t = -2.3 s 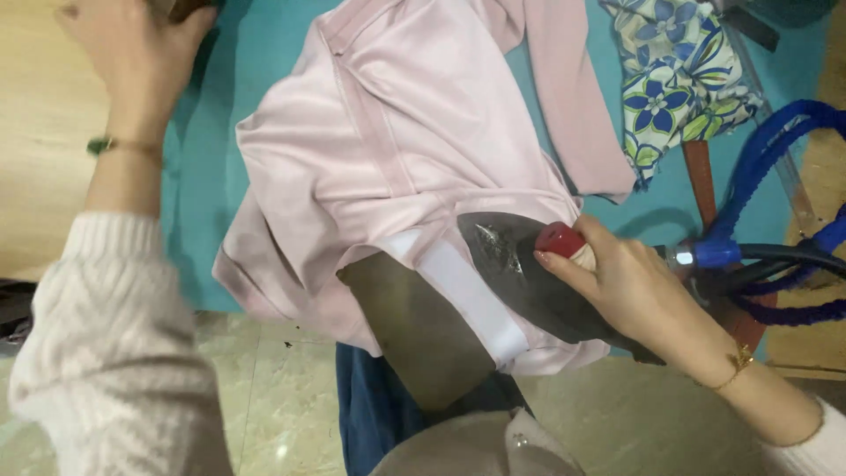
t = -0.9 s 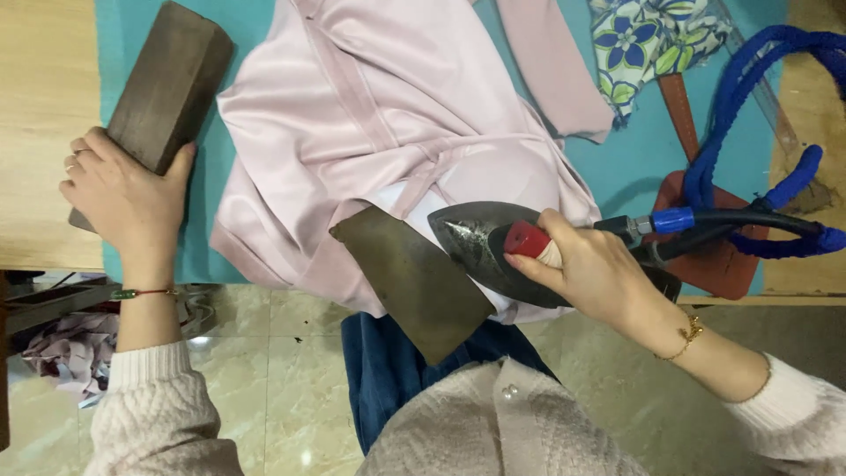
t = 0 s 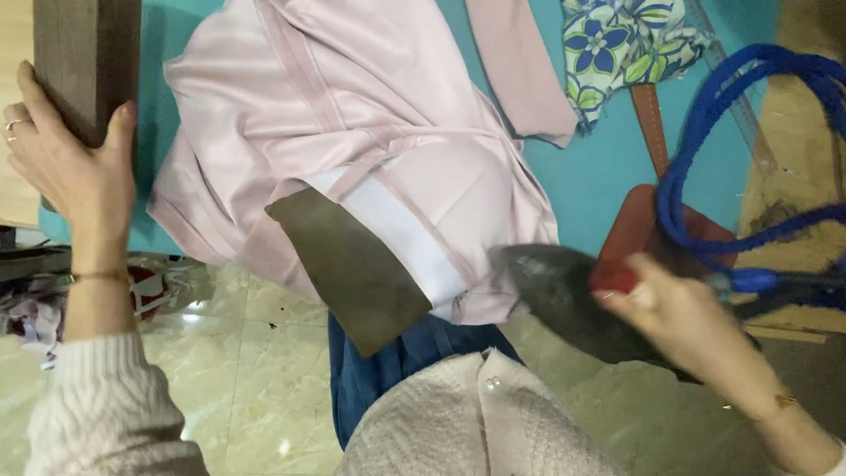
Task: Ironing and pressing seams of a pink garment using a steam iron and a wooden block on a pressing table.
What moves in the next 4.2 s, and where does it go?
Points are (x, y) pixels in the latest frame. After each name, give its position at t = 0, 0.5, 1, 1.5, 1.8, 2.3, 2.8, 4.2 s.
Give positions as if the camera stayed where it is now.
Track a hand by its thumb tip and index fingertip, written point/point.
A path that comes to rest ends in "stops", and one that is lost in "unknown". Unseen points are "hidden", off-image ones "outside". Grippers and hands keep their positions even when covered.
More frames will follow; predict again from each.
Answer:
steam iron with red handle: (601, 301) (706, 263) (706, 260) (703, 268) stops
dark wooden pressing block: (87, 73) (468, 192) (468, 193) (105, 71) (74, 58) (71, 96) stops
pink satin garment: (350, 126) (350, 126) (350, 126) (350, 126) (354, 132) (362, 116) (356, 88) outside
left hand: (129, 107)/(18, 67) (472, 221)/(460, 160) (475, 223)/(455, 157) (153, 87)/(52, 43) (116, 79)/(18, 44) (358, 173)/(341, 170) (301, 219)/(272, 194) outside
right hand: (602, 300)/(619, 275) (720, 233)/(741, 246) (707, 210)/(737, 175) (476, 202)/(472, 156) (526, 192)/(534, 168) (557, 83)/(551, 103) (506, 239)/(501, 160) outside

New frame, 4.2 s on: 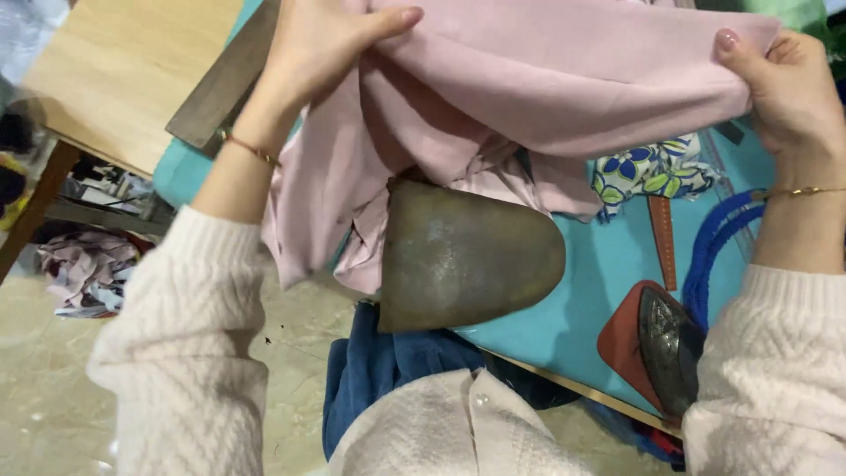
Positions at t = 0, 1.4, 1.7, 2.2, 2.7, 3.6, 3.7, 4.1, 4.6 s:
steam iron with red handle: (674, 354) (674, 354) (674, 354) (703, 362) (682, 332) (568, 260) (557, 259) (531, 267) (491, 261)
pink satin garment: (489, 86) (442, 179) (441, 180) (433, 178) stops
left hand: (402, 7)/outside (482, 278)/(459, 229) (497, 309)/(489, 256) (536, 284)/(530, 247) (528, 304)/(529, 263) (477, 292)/(469, 255) (470, 299)/(464, 262) (432, 295)/(415, 253) (420, 300)/(406, 263)
right hand: (717, 41)/(714, 48) (520, 275)/(532, 238) (522, 308)/(528, 270) (717, 352)/(742, 327) (692, 318)/(699, 288) (560, 257)/(572, 236) (551, 260)/(562, 237) (530, 273)/(543, 253) (490, 269)/(503, 247)

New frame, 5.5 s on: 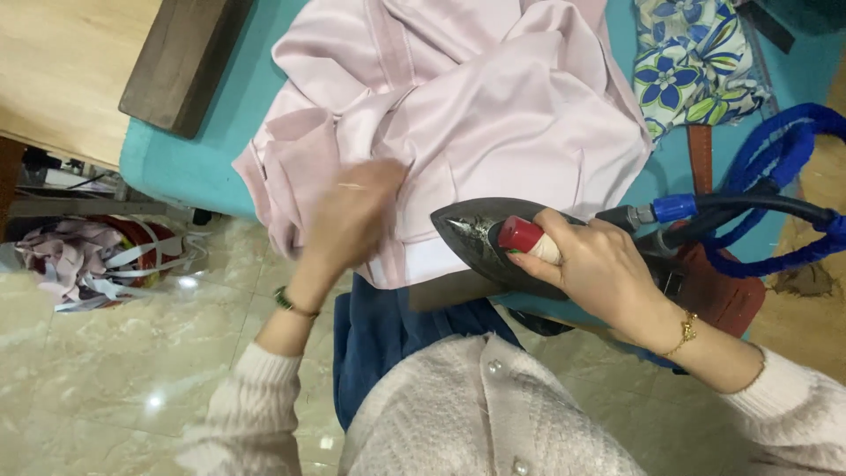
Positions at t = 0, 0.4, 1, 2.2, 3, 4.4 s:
steam iron with red handle: (529, 247) (518, 239) (536, 261) (729, 278) (698, 233) (579, 256)
dark wooden pressing block: (185, 56) (185, 56) (198, 21) (482, 222) (473, 222) (329, 255)
left hand: (386, 192)/(400, 177) (418, 184)/(427, 157) (237, 40)/outside (493, 250)/(517, 189) (478, 251)/(506, 190) (350, 307)/(282, 259)
right hand: (518, 260)/(540, 233) (505, 252)/(533, 227) (525, 281)/(564, 263) (731, 248)/(753, 273) (666, 222)/(692, 208) (551, 265)/(586, 243)

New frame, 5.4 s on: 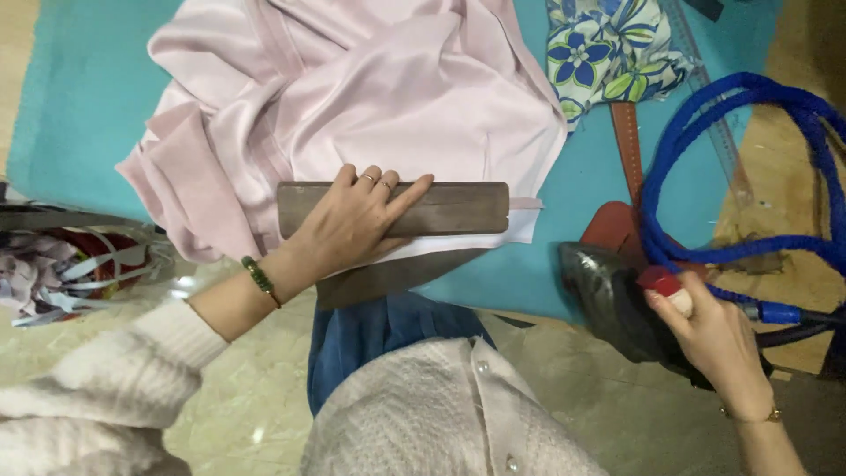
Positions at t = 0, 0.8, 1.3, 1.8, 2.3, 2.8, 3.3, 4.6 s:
steam iron with red handle: (641, 307) (662, 291) (672, 298) (672, 298) (672, 298) (672, 298) (672, 298) (539, 164)
dark wooden pressing block: (394, 209) (397, 217) (220, 151) (80, 46) (68, 65) stops
pink satin garment: (357, 116) (357, 116) (357, 116) (372, 125) (370, 118) (334, 113) stops
left hand: (414, 242)/(429, 175) (413, 248)/(433, 183) (238, 172)/(237, 114) (121, 62)/(28, 11) (308, 133)/(295, 136) (356, 186)/(337, 154) (457, 234)/(456, 195) (468, 239)/(461, 206)
right hand: (650, 302)/(671, 297) (679, 268)/(717, 256) (568, 243)/(588, 218) (563, 162)/(562, 154) (553, 149)/(558, 141) (491, 192)/(492, 157) (537, 240)/(551, 202) (530, 134)/(531, 102)

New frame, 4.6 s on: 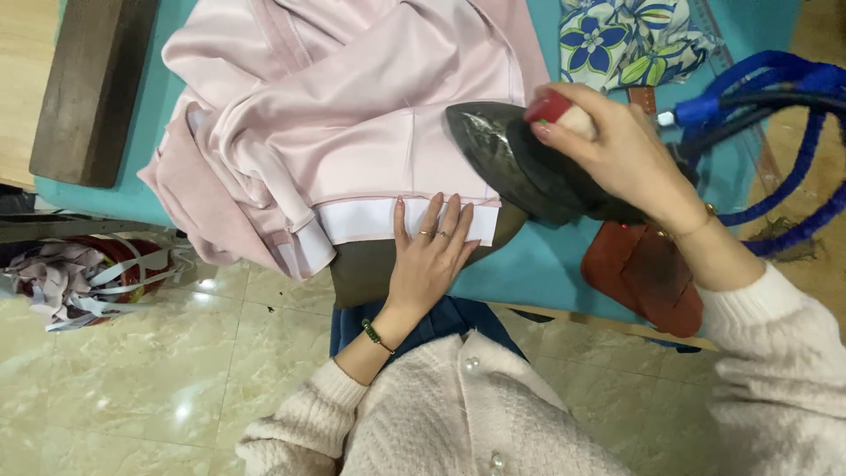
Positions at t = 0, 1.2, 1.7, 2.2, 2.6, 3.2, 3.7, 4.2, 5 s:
steam iron with red handle: (549, 161) (467, 215) (420, 159) (456, 206) (437, 219) (518, 244) (548, 255) (622, 282) (685, 285)
dark wooden pressing block: (95, 82) (95, 82) (95, 82) (95, 82) (92, 72) (76, 58) (409, 177) (413, 197) (250, 114)
left hand: (480, 238)/(471, 205) (374, 146)/(385, 127) (316, 126)/(320, 92) (100, 126)/(34, 98) (139, 78)/(38, 36) (134, 83)/(18, 18) (417, 219)/(439, 144) (427, 225)/(462, 173) (269, 162)/(233, 84)
right hand: (539, 130)/(539, 98) (454, 220)/(479, 191) (396, 153)/(439, 136) (442, 215)/(475, 187) (417, 232)/(455, 205) (514, 258)/(542, 244) (543, 274)/(562, 249) (616, 292)/(637, 267) (663, 259)/(685, 216)

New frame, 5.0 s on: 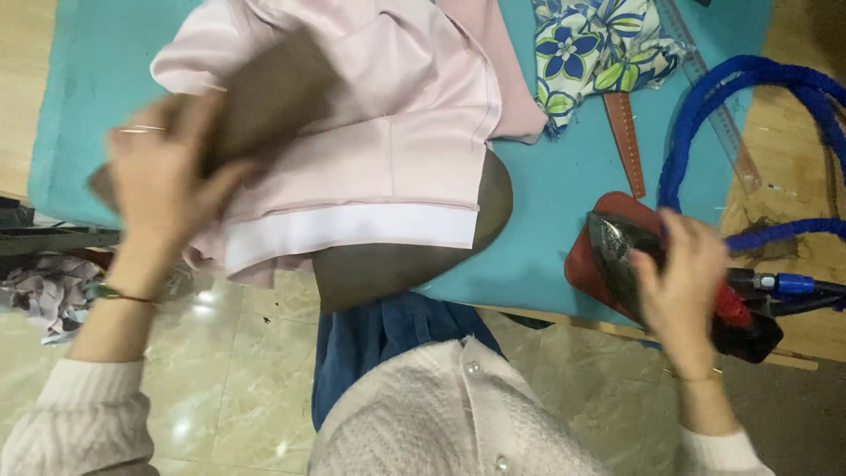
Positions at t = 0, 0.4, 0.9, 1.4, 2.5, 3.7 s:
dark wooden pressing block: (231, 119) (58, 96) (64, 109) stops
pink satin garment: (346, 122) (346, 122) (331, 125) (361, 162) (358, 158) (358, 153)
left hand: (251, 165)/(214, 90) (100, 112)/(16, 64) (378, 250)/(372, 214) (446, 311)/(446, 304) (395, 130)/(390, 131) (410, 221)/(385, 174)
right hand: (636, 252)/(659, 211) (509, 178)/(510, 166) (488, 121)/(491, 130) (578, 187)/(579, 190) (498, 136)/(501, 147) (670, 267)/(684, 234)

